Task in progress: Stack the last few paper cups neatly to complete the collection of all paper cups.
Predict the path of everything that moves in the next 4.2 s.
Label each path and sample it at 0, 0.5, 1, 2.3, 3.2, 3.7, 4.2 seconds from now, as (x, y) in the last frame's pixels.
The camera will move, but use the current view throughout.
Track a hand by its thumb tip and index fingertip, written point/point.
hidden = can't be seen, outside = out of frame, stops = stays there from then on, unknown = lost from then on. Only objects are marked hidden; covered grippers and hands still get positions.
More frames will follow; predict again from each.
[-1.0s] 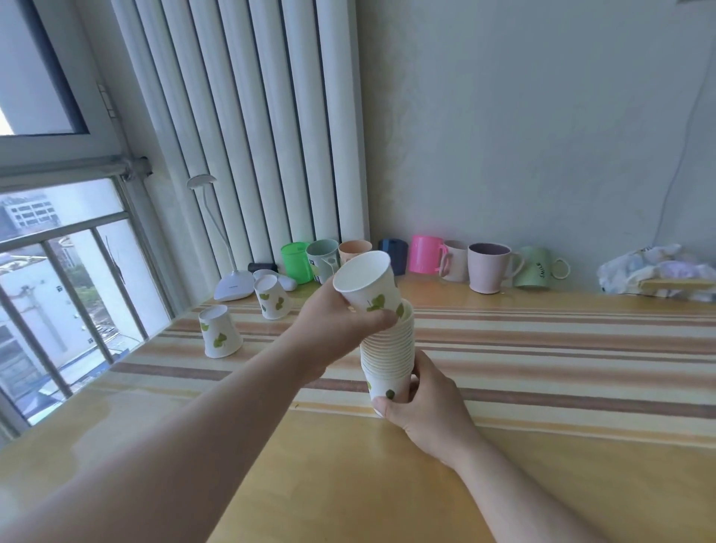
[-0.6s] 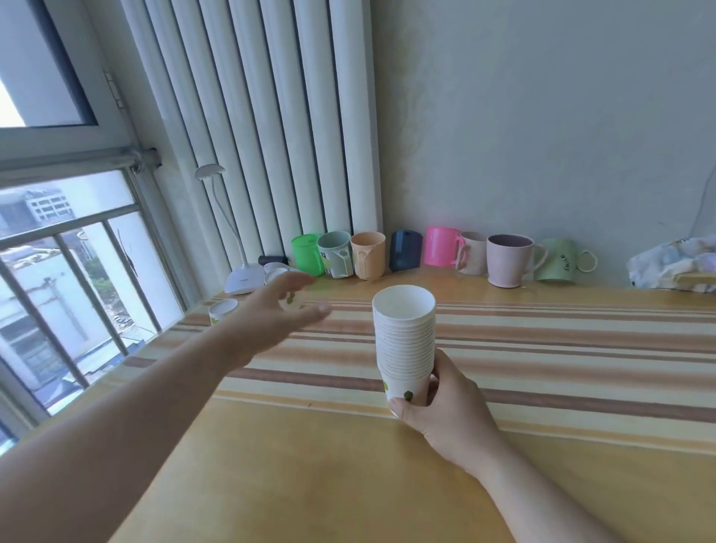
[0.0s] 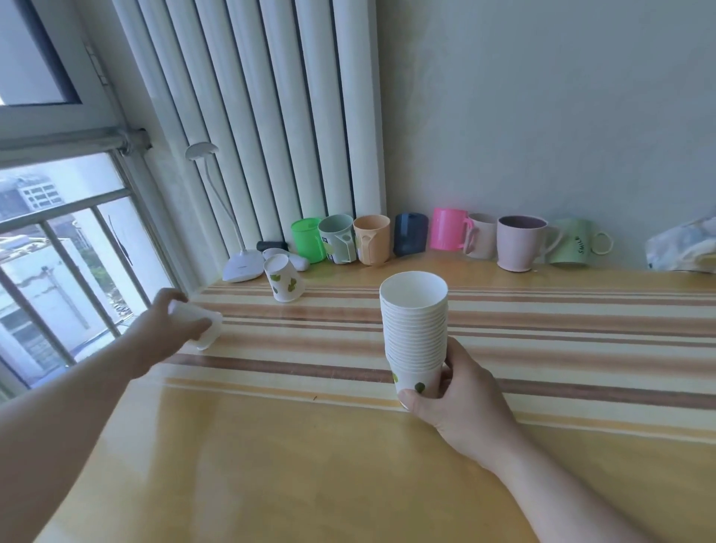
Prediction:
stack of white paper cups: (415, 338) (416, 336) (418, 347) (419, 335) (414, 332) (530, 300) (537, 317)
white paper cup with green leaf print: (197, 324) (281, 291) (429, 285) hidden hidden hidden hidden
white paper cup with green leaf print: (284, 278) (284, 278) (284, 278) (274, 306) hidden hidden hidden
left hand: (206, 326)/(188, 307) (309, 312)/(297, 280) (448, 323)/(429, 267) (278, 333)/(274, 316) (434, 370)/(419, 318) (557, 360)/(515, 324) (547, 381)/(512, 368)
right hand: (404, 398)/(417, 356) (405, 397)/(419, 358) (405, 398)/(419, 356) (404, 398)/(416, 362) (407, 396)/(419, 353) (505, 352)/(525, 333) (516, 384)/(536, 365)

